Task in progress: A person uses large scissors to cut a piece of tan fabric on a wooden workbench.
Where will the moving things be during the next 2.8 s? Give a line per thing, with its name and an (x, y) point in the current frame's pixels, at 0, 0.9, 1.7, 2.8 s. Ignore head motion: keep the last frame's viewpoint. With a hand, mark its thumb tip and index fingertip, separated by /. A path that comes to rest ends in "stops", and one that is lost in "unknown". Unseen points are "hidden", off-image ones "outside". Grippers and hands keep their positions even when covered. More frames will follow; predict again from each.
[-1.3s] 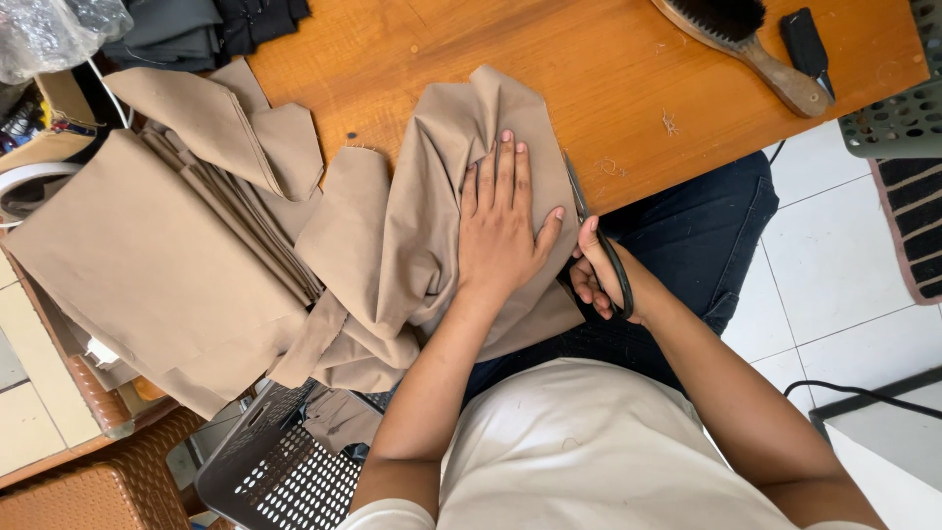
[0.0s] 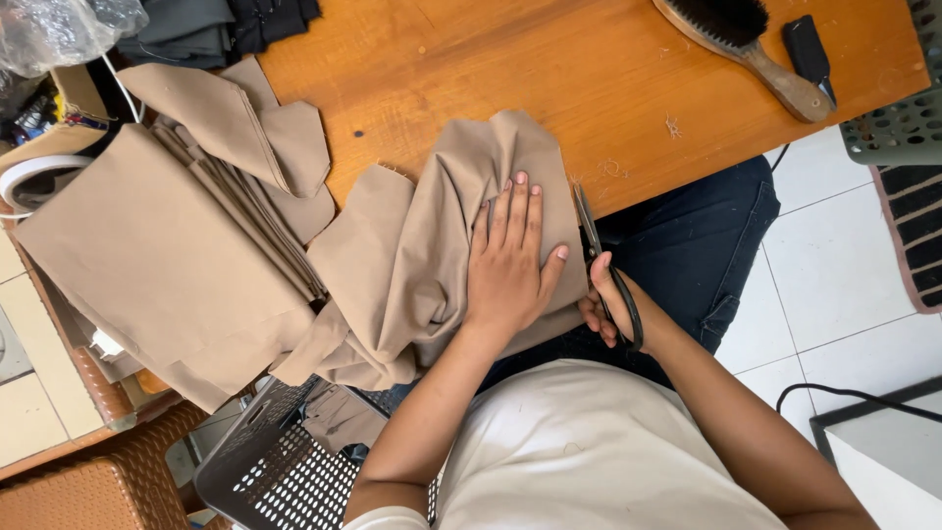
large black-handled scissors: (603, 266) (596, 253) (593, 253) (592, 233)
left hand: (565, 250)/(536, 189) (560, 219)/(534, 166) stops
right hand: (596, 251)/(575, 292) (589, 235)/(563, 277) (585, 237)/(563, 264) (588, 212)/(556, 240)

